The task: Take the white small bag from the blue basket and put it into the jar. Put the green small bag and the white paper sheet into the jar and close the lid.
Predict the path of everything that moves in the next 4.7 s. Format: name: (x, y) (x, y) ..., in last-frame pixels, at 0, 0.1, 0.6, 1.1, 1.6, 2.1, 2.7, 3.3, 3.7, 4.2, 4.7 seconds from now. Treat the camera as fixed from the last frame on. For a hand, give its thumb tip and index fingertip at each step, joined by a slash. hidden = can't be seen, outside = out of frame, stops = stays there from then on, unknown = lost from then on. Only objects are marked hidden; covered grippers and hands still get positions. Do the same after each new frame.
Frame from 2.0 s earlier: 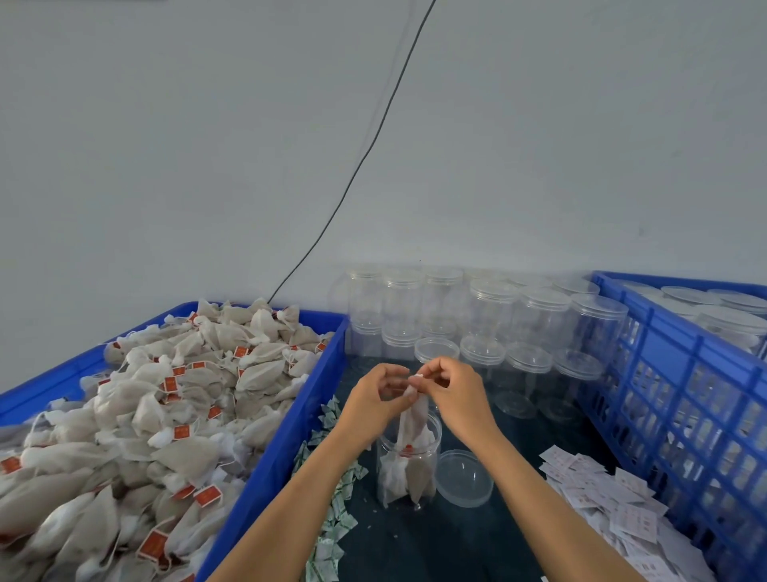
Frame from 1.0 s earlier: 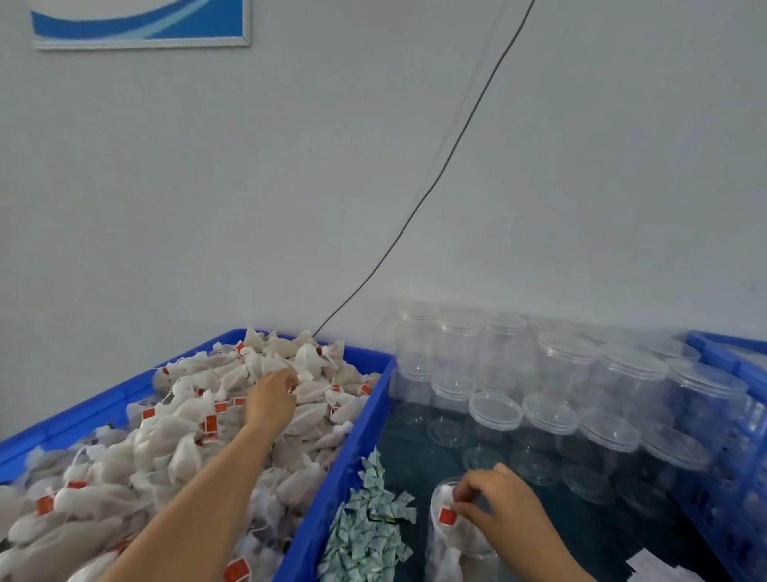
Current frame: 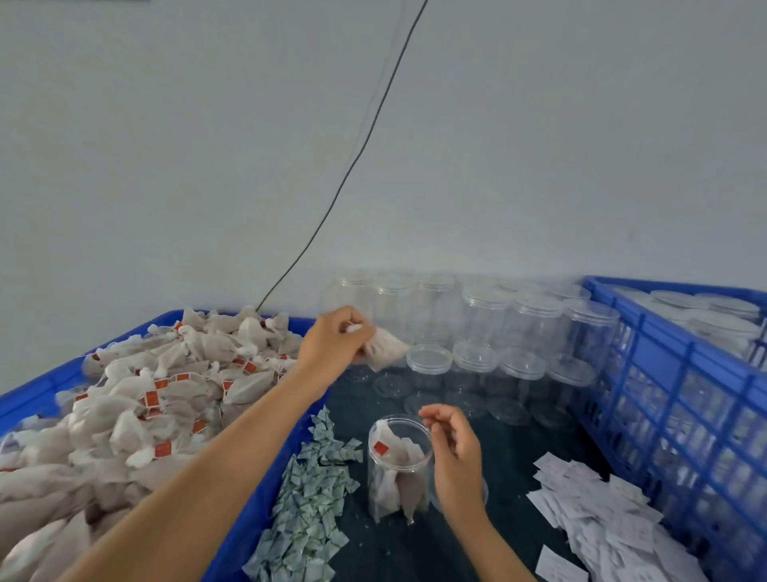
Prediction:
white tea bag: (382, 348) (410, 393) (408, 457) (408, 457) (408, 457) (408, 457) (408, 457) hidden hidden hidden hidden
small green sachet: hidden hidden hidden hidden hidden hidden (387, 432) (409, 452) stops
white paper slip: hidden hidden hidden hidden hidden hidden hidden (539, 461) (542, 459) (539, 449) (439, 401)
left hand: (372, 328)/(371, 333) (403, 371)/(398, 375) (419, 422)/(416, 408) (349, 435)/(355, 433) (359, 470)/(352, 457) (337, 456)/(339, 450) (412, 432)/(404, 418) (433, 463)/(390, 447) (413, 491)/(381, 464) (425, 517)/(377, 433) (434, 525)/(389, 447)
right hand: (434, 428)/(421, 415) (440, 434)/(427, 415) (497, 447)/(487, 420) (433, 449)/(400, 449) (455, 448)/(418, 431) (509, 514)/(489, 483) (506, 511)/(487, 481) (548, 460)/(553, 456) (540, 460)/(552, 447) (539, 454)/(541, 449) (443, 400)/(441, 407)

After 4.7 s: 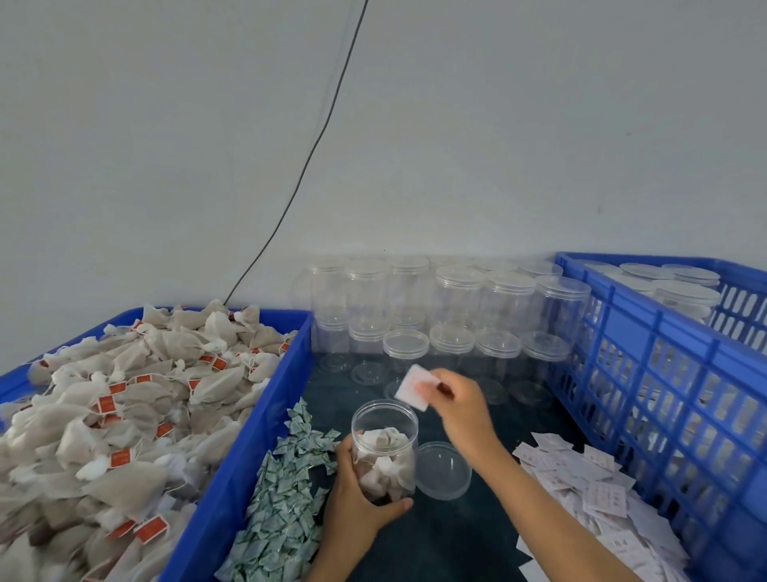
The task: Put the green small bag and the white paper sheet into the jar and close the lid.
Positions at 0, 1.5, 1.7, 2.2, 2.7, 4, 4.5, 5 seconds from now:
clear plastic jar: (385, 452) (405, 458) (414, 469) (408, 459) (406, 474) (375, 456) (375, 451) (393, 431)
clear round lid: (441, 470) (456, 453) (444, 457) (448, 424) (426, 426) (400, 411) (398, 405) (423, 390)
small green sachet: (387, 440) hidden hidden hidden (420, 468) (392, 461) (390, 456) hidden
left hand: (415, 512)/(368, 436) (409, 508)/(381, 426) (402, 520)/(399, 430) (412, 502)/(385, 443) (378, 455)/(425, 475) (341, 452)/(381, 443) (340, 449)/(382, 443) (401, 461)/(378, 415)
right hand: (420, 385)/(418, 392) (428, 476)/(464, 392) (422, 458)/(432, 406) (432, 411)/(424, 377) (406, 422)/(387, 394) (375, 414)/(405, 363) (373, 413)/(408, 369) (393, 413)/(426, 385)

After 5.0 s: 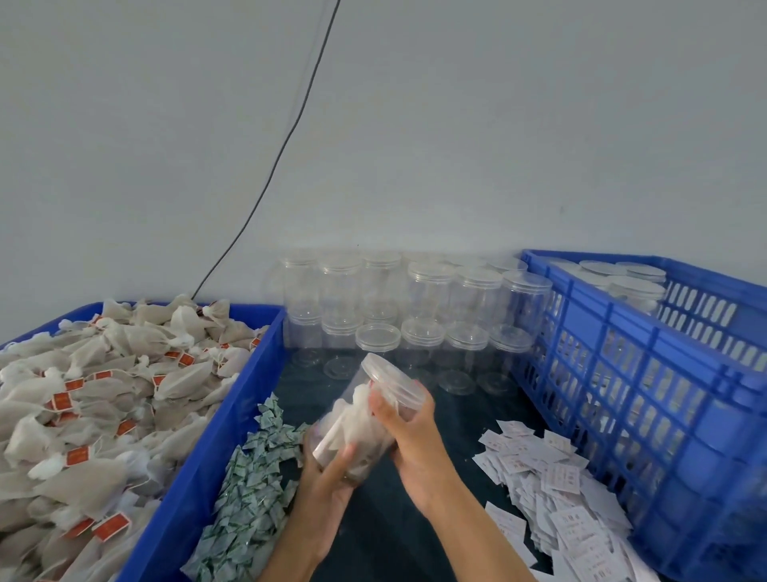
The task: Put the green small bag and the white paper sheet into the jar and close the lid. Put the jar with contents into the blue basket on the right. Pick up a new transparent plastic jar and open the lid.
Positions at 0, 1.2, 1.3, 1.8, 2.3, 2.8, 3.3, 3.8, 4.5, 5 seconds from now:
clear plastic jar: (362, 420) (673, 275) (670, 280) (646, 306) (626, 300) stops
clear round lid: (392, 380) (675, 237) (668, 244) (640, 284) (637, 284) stops
clear plastic jar: (428, 300) (428, 300) (428, 300) (428, 300) (428, 300) (428, 300) (427, 299) (408, 333) (384, 442) (385, 416)
clear round lid: (431, 272) (431, 272) (431, 272) (431, 272) (431, 272) (431, 272) (428, 273) (420, 308) (407, 417) (410, 389)
left hand: (369, 447)/(349, 406) (659, 280)/(618, 229) (634, 278)/(619, 225) (615, 304)/(605, 291) (590, 282)/(597, 272) (415, 316)/(403, 295) (439, 318)/(401, 294) (427, 361)/(380, 312) (391, 501)/(360, 433) (397, 477)/(365, 399)
right hand: (361, 402)/(395, 375) (648, 238)/(709, 247) (647, 248)/(714, 253) (626, 333)/(624, 327) (612, 274)/(639, 254) (454, 305)/(452, 289) (441, 319)/(451, 298) (452, 302)/(454, 286) (384, 414)/(393, 394) (382, 383)/(394, 366)

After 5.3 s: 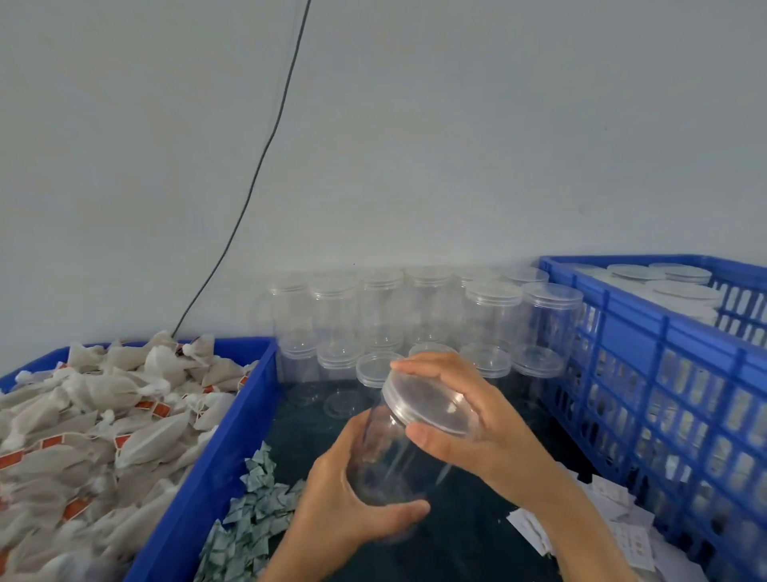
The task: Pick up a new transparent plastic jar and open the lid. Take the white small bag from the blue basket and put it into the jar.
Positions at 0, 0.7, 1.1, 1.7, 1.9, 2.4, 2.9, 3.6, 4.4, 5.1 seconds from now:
clear plastic jar: (407, 444) (378, 446) (384, 459) (392, 476) (396, 487) (388, 522) (382, 498) (377, 505) (374, 487) (374, 487)
clear round lid: (431, 404) (406, 414) (411, 431) (417, 445) (422, 450) (424, 455) (444, 443) (447, 490) stops
left hand: (437, 516)/(402, 411) (396, 494)/(348, 427) (401, 503)/(352, 430) (411, 524)/(367, 444) (409, 534)/(384, 470) (373, 483)/(428, 533) (397, 537)/(379, 462) (383, 482)/(363, 441) (144, 438)/(145, 422) (161, 457)/(162, 424)
right hand: (405, 425)/(395, 366) (384, 432)/(399, 376) (388, 451)/(394, 382) (382, 447)/(406, 380) (405, 476)/(397, 395) (429, 486)/(392, 399) (452, 407)/(423, 429) (427, 404)/(410, 405) (204, 392)/(186, 394) (209, 440)/(182, 399)

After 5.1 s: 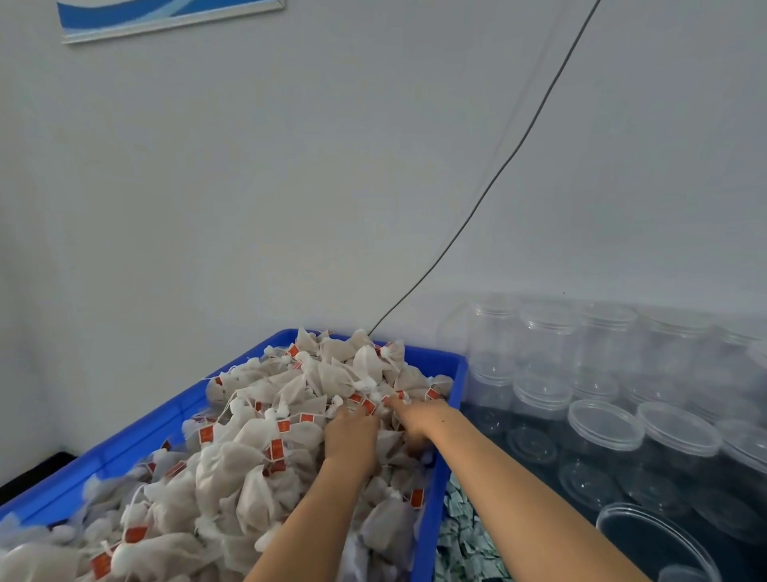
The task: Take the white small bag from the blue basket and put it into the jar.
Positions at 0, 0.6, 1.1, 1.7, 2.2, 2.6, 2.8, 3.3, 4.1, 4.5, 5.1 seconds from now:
bunch of white tea bags: (374, 414) (362, 400) (379, 360) (580, 417) (637, 462) (636, 476) (630, 478) (573, 473) (555, 465) (571, 464) (557, 451)
white tea bag: hidden hidden hidden hidden hidden hidden (678, 459) (686, 462) outside stops
white tea bag: hidden hidden hidden hidden hidden hidden hidden (563, 519) (558, 520) (589, 531) (658, 556)
white tea bag: hidden hidden hidden hidden hidden (703, 528) (697, 528) (638, 506) (608, 487) (627, 488) (610, 466)
left hand: (371, 451)/(369, 419) (355, 387)/(333, 376) (346, 361)/(366, 363) (560, 397)/(598, 392) (688, 452)/(670, 435) (664, 481)/(660, 451) (657, 484)/(649, 448) (601, 468)/(586, 440) (564, 440)/(564, 432) (581, 439)/(581, 432) (565, 424)/(545, 408)
right hand: (411, 448)/(385, 399) (398, 427)/(385, 404) (401, 352)/(406, 332) (599, 417)/(608, 391) (661, 448)/(672, 447) (683, 446)/(653, 446) (668, 426)/(661, 438) (696, 417)/(684, 434) (617, 501)/(604, 498) (582, 506)/(582, 514) (649, 477)/(645, 478)

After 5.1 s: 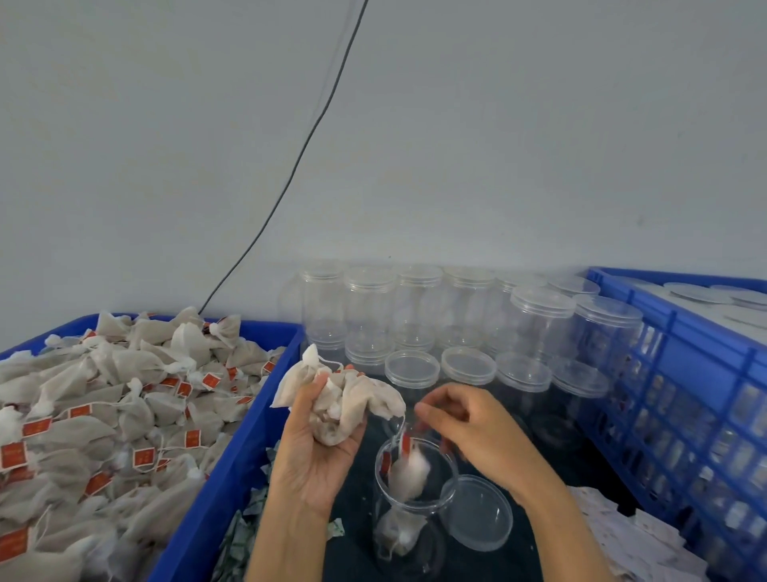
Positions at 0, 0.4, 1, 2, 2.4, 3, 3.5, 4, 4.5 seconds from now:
bunch of white tea bags: (337, 397) (352, 401) (364, 400) (346, 395) (388, 417) (352, 416) (217, 399) hidden hidden
white tea bag: (409, 470) (427, 533) (427, 533) (427, 533) hidden hidden hidden hidden hidden
white tea bag: (372, 401) (405, 398) (398, 487) (398, 487) hidden hidden hidden hidden hidden
white tea bag: hidden hidden hidden (425, 451) (412, 493) (412, 493) hidden hidden hidden
white tea bag: hidden hidden (354, 386) (340, 366) (407, 388) (428, 438) (423, 498) stops
left hand: (332, 369)/(338, 360) (359, 376)/(371, 365) (402, 404)/(394, 381) (358, 377)/(365, 368) (419, 412)/(418, 399) (374, 403)/(373, 388) (212, 385)/(226, 376) (287, 432)/(304, 417) (326, 486)/(324, 480)
right hand: (414, 405)/(415, 407) (415, 390)/(405, 384) (424, 406)/(409, 391) (418, 414)/(416, 414) (419, 375)/(408, 375) (421, 408)/(434, 406) (343, 408)/(339, 415) (405, 417)/(395, 424) (511, 448)/(501, 450)

